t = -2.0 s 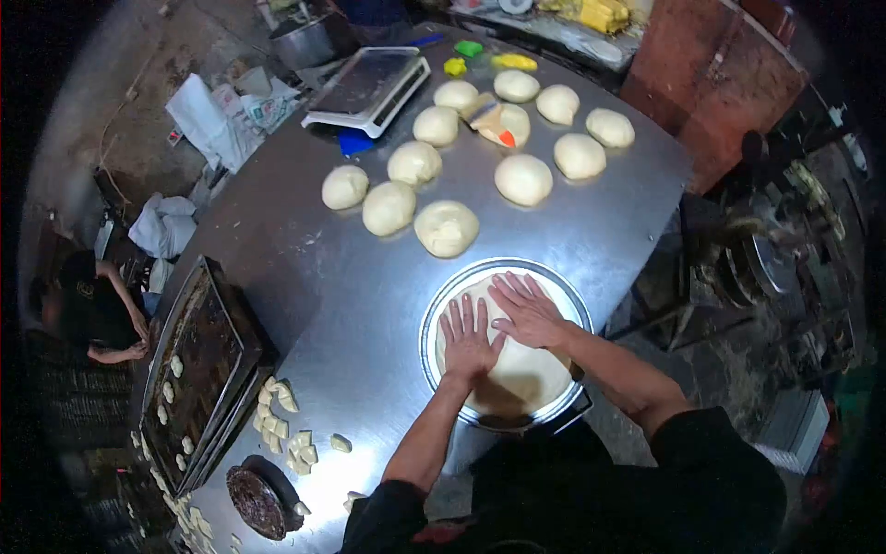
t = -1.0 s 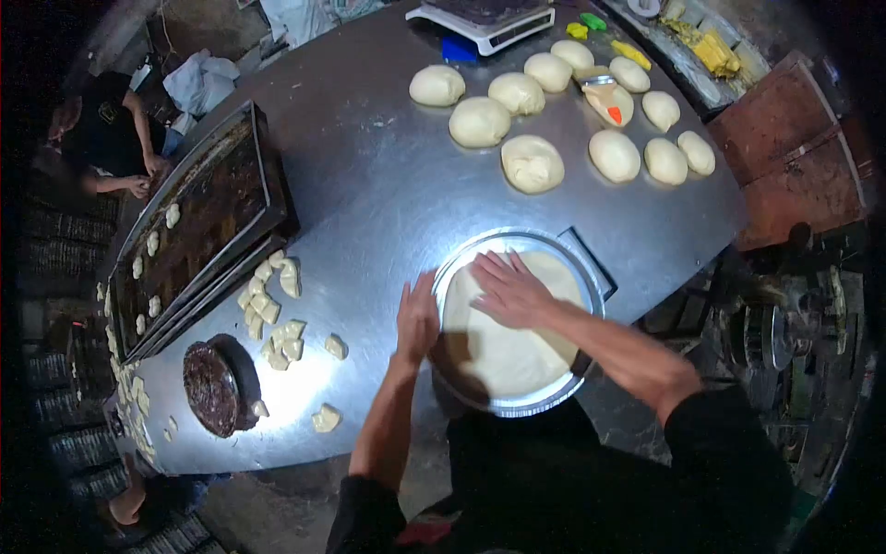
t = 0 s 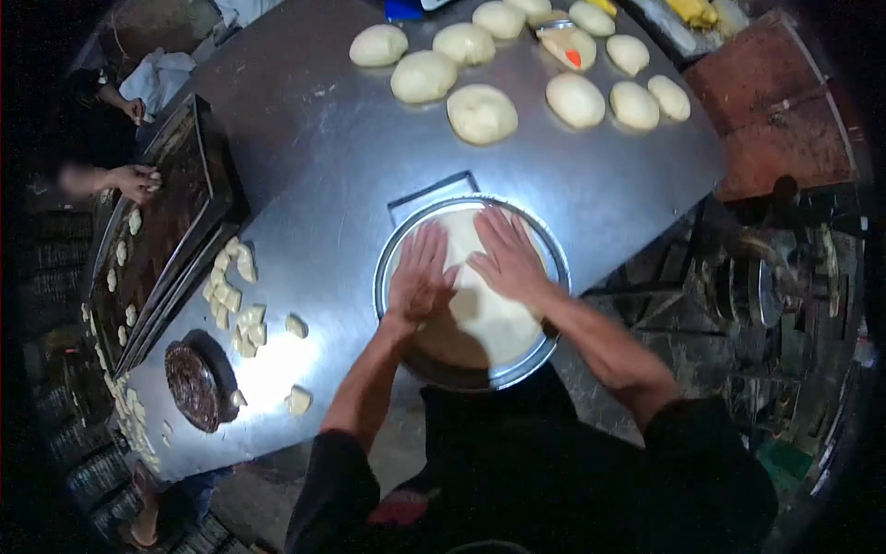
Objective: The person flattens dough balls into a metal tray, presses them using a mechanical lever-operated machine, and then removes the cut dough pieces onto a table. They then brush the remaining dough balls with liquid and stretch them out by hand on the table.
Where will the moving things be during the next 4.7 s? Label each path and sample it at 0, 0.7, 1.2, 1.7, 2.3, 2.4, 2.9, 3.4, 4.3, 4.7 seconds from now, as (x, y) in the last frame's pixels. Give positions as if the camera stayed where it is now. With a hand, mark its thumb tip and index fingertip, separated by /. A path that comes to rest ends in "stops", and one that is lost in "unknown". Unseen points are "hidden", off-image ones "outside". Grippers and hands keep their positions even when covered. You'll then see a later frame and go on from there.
round metal tray with handle: (472, 292) (495, 292) (507, 262) (468, 284) (474, 290) (467, 292) (468, 316) (467, 310) (483, 306) (495, 304)
large flat dough round: (472, 291) (495, 292) (506, 261) (466, 288) (474, 289) (464, 294) (467, 319) (467, 309) (482, 303) (494, 304)
left hand: (454, 269)/(437, 231) (477, 278)/(462, 238) (409, 249)/(405, 234) (380, 282)/(378, 259) (379, 266)/(373, 247) (375, 276)/(371, 257) (386, 342)/(365, 322) (466, 271)/(453, 232) (471, 269)/(464, 230) (485, 269)/(477, 229)
right hand: (479, 264)/(492, 219) (505, 257)/(513, 221) (421, 274)/(422, 235) (439, 256)/(429, 218) (396, 324)/(386, 282) (393, 324)/(381, 284) (419, 290)/(418, 249) (475, 278)/(494, 236) (491, 272)/(508, 235) (503, 277)/(522, 231)

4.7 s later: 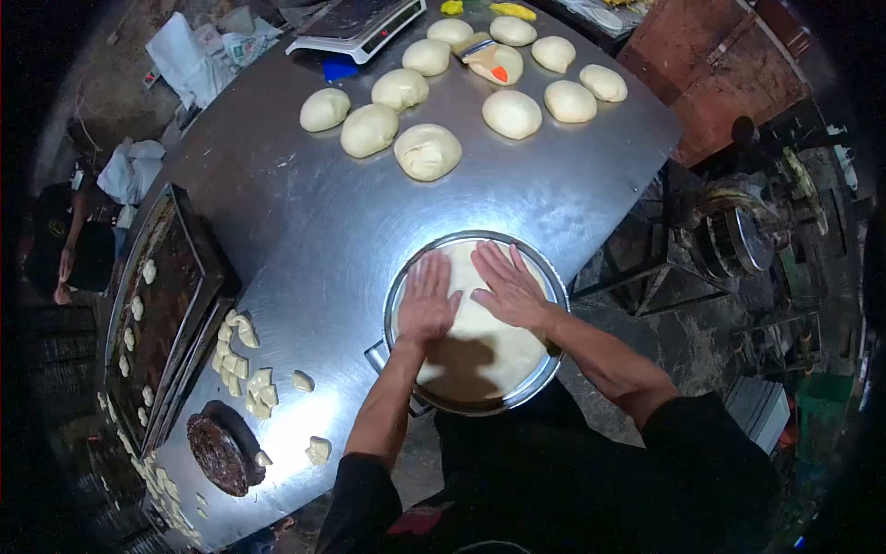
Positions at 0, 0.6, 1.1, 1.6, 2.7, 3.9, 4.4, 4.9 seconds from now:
round metal tray with handle: (476, 323) (480, 309) (489, 306) (500, 293) (485, 292) (581, 308) (659, 330) (681, 300)
large flat dough round: (475, 323) (483, 306) (491, 305) (500, 292) (492, 285) (596, 315) (673, 331) (688, 302)
left hand: (460, 293)/(443, 258) (464, 280)/(445, 246) (478, 275)/(466, 246) (409, 261)/(408, 251) (488, 249)/(476, 215) (560, 361)/(559, 344) (653, 352)/(652, 339) (675, 337)/(673, 335)
right hand: (478, 297)/(485, 250) (490, 279)/(499, 238) (496, 264)/(498, 230) (434, 297)/(431, 257) (508, 248)/(512, 221) (620, 372)/(620, 360) (665, 384)/(667, 380) (702, 348)/(695, 346)

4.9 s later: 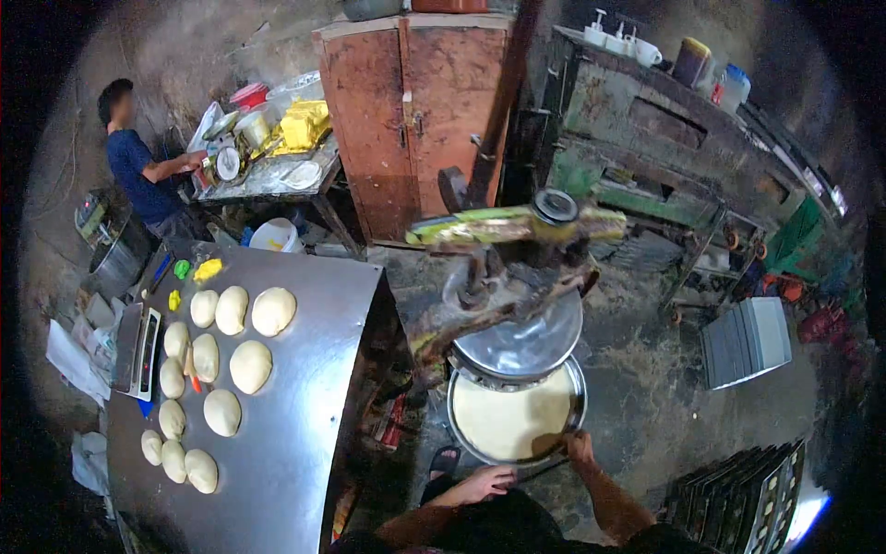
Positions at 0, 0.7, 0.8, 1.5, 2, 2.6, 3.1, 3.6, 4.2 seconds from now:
round metal tray with handle: (516, 404) (509, 369) stops
long metal press lever: (508, 90) (524, 67) (541, 70) (574, 373) (579, 415) (556, 394) (560, 389) (647, 408) (468, 85)
left hand: (503, 472)/(508, 463) (469, 314)/(471, 288) (477, 225)/(458, 222) (635, 506)/(630, 502) (643, 504)/(655, 498) (610, 489)/(610, 485) (598, 484)/(607, 479) (706, 456)/(715, 458) outside
right hand: (571, 433)/(566, 431) outside outside (623, 519)/(635, 498) (622, 528)/(638, 515) (611, 512)/(620, 504) (618, 518)/(631, 506) (767, 504)/(721, 510) (559, 403)/(541, 419)

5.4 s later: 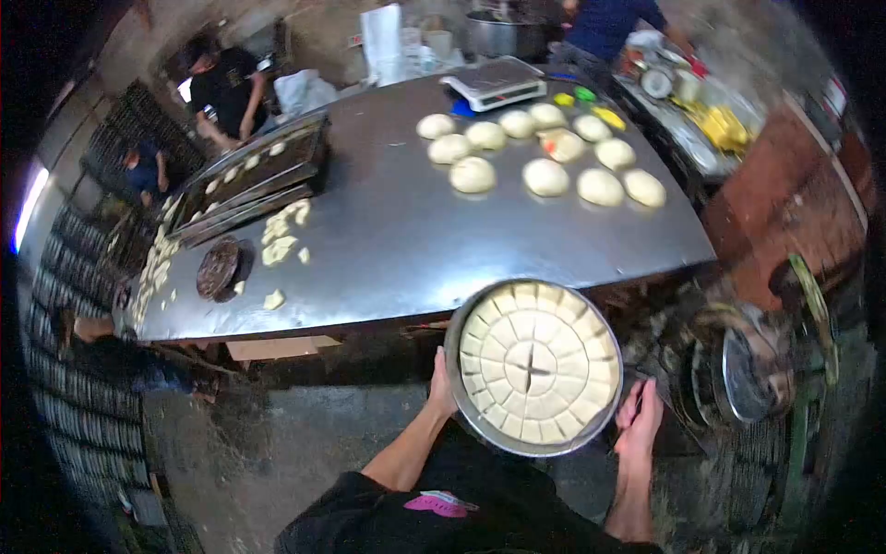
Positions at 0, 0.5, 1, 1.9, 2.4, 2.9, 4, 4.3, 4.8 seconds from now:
round metal tray with handle: (534, 367) (362, 170) (368, 176) stops
wooden brush with orange tip: (547, 138) (547, 138) (547, 138) (555, 130) (516, 106) (507, 120) stops
pale dough ball: (644, 187) (644, 187) (644, 187) (644, 187) (641, 171) (646, 166) (460, 201) (443, 216) (427, 208)
left hand: (444, 345)/(472, 342) (307, 300)/(314, 298) (327, 294)/(334, 293) (564, 147)/(551, 129) (512, 115)/(507, 108) (576, 136)/(576, 134) (420, 233)/(416, 222) (447, 216)/(451, 216) (472, 252)/(470, 224)
right hand: (654, 381)/(635, 395) (338, 205)/(350, 197) (365, 211)/(365, 204) (612, 118)/(625, 120) (648, 152)/(646, 155) (584, 231)/(596, 212) (486, 272)/(493, 246) (467, 213)/(473, 223) (427, 248)/(426, 224)

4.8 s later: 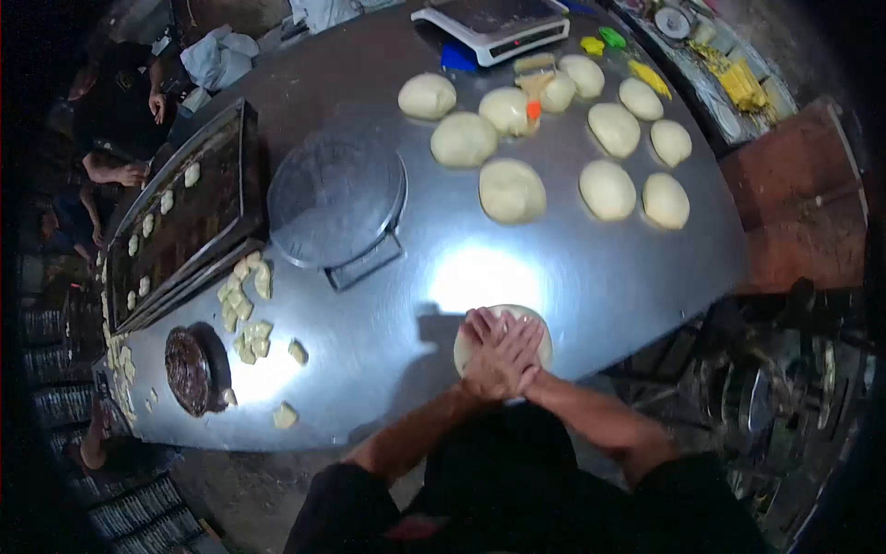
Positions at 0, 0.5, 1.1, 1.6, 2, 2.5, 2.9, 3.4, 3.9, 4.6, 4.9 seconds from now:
pale dough ball: (503, 346) (498, 314) (484, 336) (489, 344) (476, 324) (480, 312) (477, 314) (490, 294) (489, 307) (495, 322) (563, 341)
left hand: (542, 345)/(537, 310) (493, 325)/(483, 280) (537, 408)/(529, 365) (479, 305)/(463, 285) (494, 359)/(489, 333) unknown
right hand: (473, 336)/(472, 314) (486, 308)/(477, 266) (459, 312)/(456, 276) (528, 292)/(540, 273) (485, 324)/(478, 294) (436, 283)/(436, 243) (467, 329)/(461, 294) (481, 264)/(477, 230) (512, 332)/(506, 299) (490, 281)/(498, 263) (606, 325)/(611, 312)

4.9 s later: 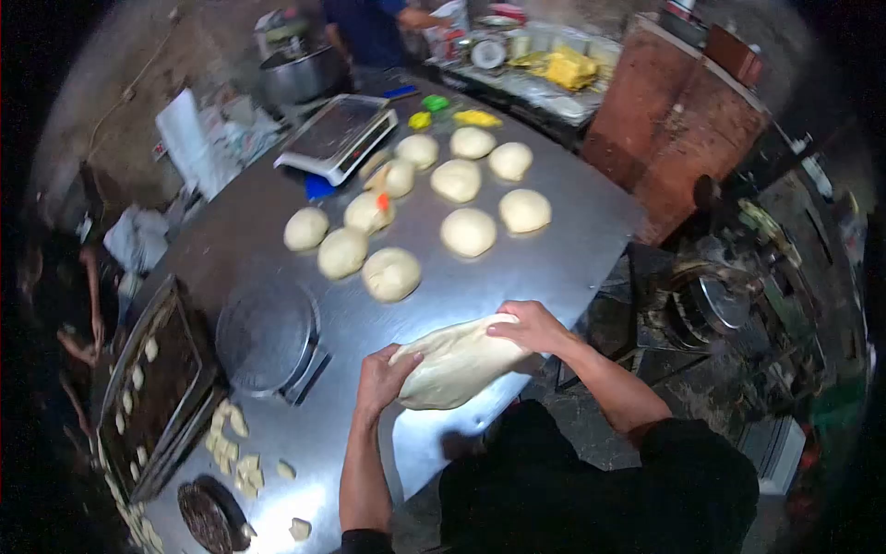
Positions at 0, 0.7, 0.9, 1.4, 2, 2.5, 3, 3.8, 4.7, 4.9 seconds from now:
pale dough ball: (460, 360) (601, 207) stops
pale dough ball: (525, 211) (525, 211) (527, 210) (531, 218) (417, 366) (420, 404) (407, 379) (413, 387) (415, 375) (411, 373)
left hand: (421, 352)/(411, 354) (571, 210)/(575, 203) (536, 192)/(527, 182) (549, 204)/(532, 203) (388, 399)/(371, 384) (397, 389)/(381, 377) (418, 369)/(400, 339) (382, 366)/(368, 361) (468, 442)/(443, 406) (455, 436)/(450, 410)
right hand: (490, 331)/(495, 319) (612, 204)/(610, 203) (573, 179)/(582, 167) (599, 192)/(603, 180) (412, 335)/(401, 316) (415, 394)/(422, 370) (413, 353)/(380, 337) (401, 356)/(407, 338) (381, 369)/(369, 339) (349, 383)/(344, 347)

